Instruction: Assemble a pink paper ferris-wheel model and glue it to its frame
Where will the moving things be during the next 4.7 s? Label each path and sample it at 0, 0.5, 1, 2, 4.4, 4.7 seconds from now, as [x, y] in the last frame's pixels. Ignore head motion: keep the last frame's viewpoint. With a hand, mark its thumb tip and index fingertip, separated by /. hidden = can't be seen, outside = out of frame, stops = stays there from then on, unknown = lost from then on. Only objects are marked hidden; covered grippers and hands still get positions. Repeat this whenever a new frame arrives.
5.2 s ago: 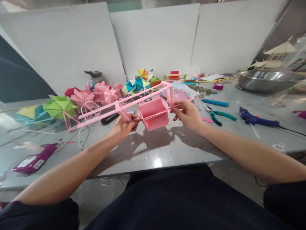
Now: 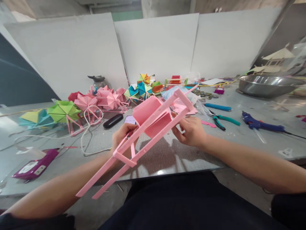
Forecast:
pink paper ferris-wheel model with frame: [148, 125] [144, 114] [144, 115] [145, 115] [146, 120] [151, 126]
left hand: [137, 130]/[137, 132] [137, 123]/[134, 129] unknown
right hand: [173, 127]/[167, 118] [171, 124]/[167, 126] [171, 122]/[169, 120] [176, 122]/[178, 117] [174, 120]/[179, 119] [173, 121]/[177, 122]

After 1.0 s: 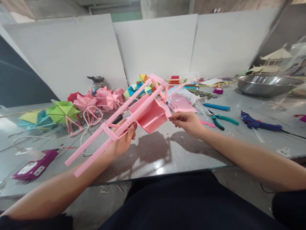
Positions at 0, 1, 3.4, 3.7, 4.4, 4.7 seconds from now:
pink paper ferris-wheel model with frame: [143, 115] [144, 115] [146, 120] [150, 126] stops
right hand: [170, 122]/[168, 120] [175, 122]/[177, 117] [173, 120]/[178, 119] [172, 121]/[177, 122] [169, 130]/[164, 118] [168, 130]/[166, 115]

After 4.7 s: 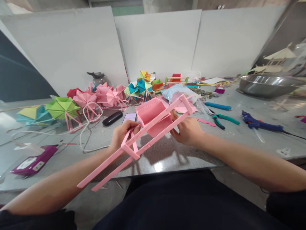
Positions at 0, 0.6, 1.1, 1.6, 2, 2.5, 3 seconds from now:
pink paper ferris-wheel model with frame: [151, 125] [148, 121] [145, 117] [147, 120] [152, 126] stops
left hand: [137, 129]/[138, 129] [136, 128]/[137, 128] [138, 122]/[136, 127] [140, 124]/[137, 129] [140, 130]/[140, 132] stops
right hand: [168, 128]/[166, 113] [167, 128]/[167, 120] [170, 126]/[166, 126] [170, 118]/[172, 120] [174, 114]/[177, 119] [172, 112]/[176, 117] [173, 112]/[175, 115]

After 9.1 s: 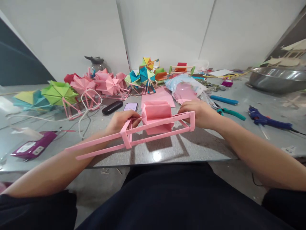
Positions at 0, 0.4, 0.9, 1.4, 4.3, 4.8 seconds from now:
pink paper ferris-wheel model with frame: [152, 123] [152, 122] [151, 118] [150, 115] [149, 102] [146, 104]
left hand: [139, 121]/[139, 123] [140, 120]/[139, 122] [138, 119]/[138, 120] [136, 117]/[136, 118] [140, 114]/[135, 118] unknown
right hand: [181, 117]/[179, 119] [179, 115]/[181, 117] [189, 105]/[191, 108] [186, 102]/[184, 99] unknown

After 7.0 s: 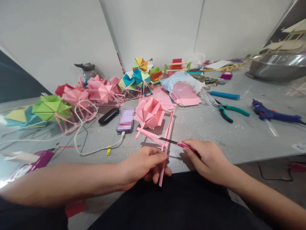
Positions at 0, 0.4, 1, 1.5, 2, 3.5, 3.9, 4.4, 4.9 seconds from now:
pink-handled craft knife: [180, 144] [175, 143] [172, 145] [173, 146] [171, 145] [169, 146] [169, 147] [161, 152] [163, 153]
left hand: [172, 155]/[167, 165] [172, 146]/[172, 158] [171, 146]/[171, 158] [169, 145]/[169, 157] [169, 146]/[168, 158] [170, 148]/[165, 159] [167, 148]/[164, 157] [159, 159]/[151, 171] [155, 155]/[151, 165]
right hand: [183, 149]/[180, 152] [181, 148]/[181, 151] [181, 149]/[180, 151] [182, 150]/[181, 154] [181, 148]/[182, 152] [180, 149]/[181, 156] [178, 151]/[179, 155] [171, 158]/[167, 154] [168, 159]/[165, 157]

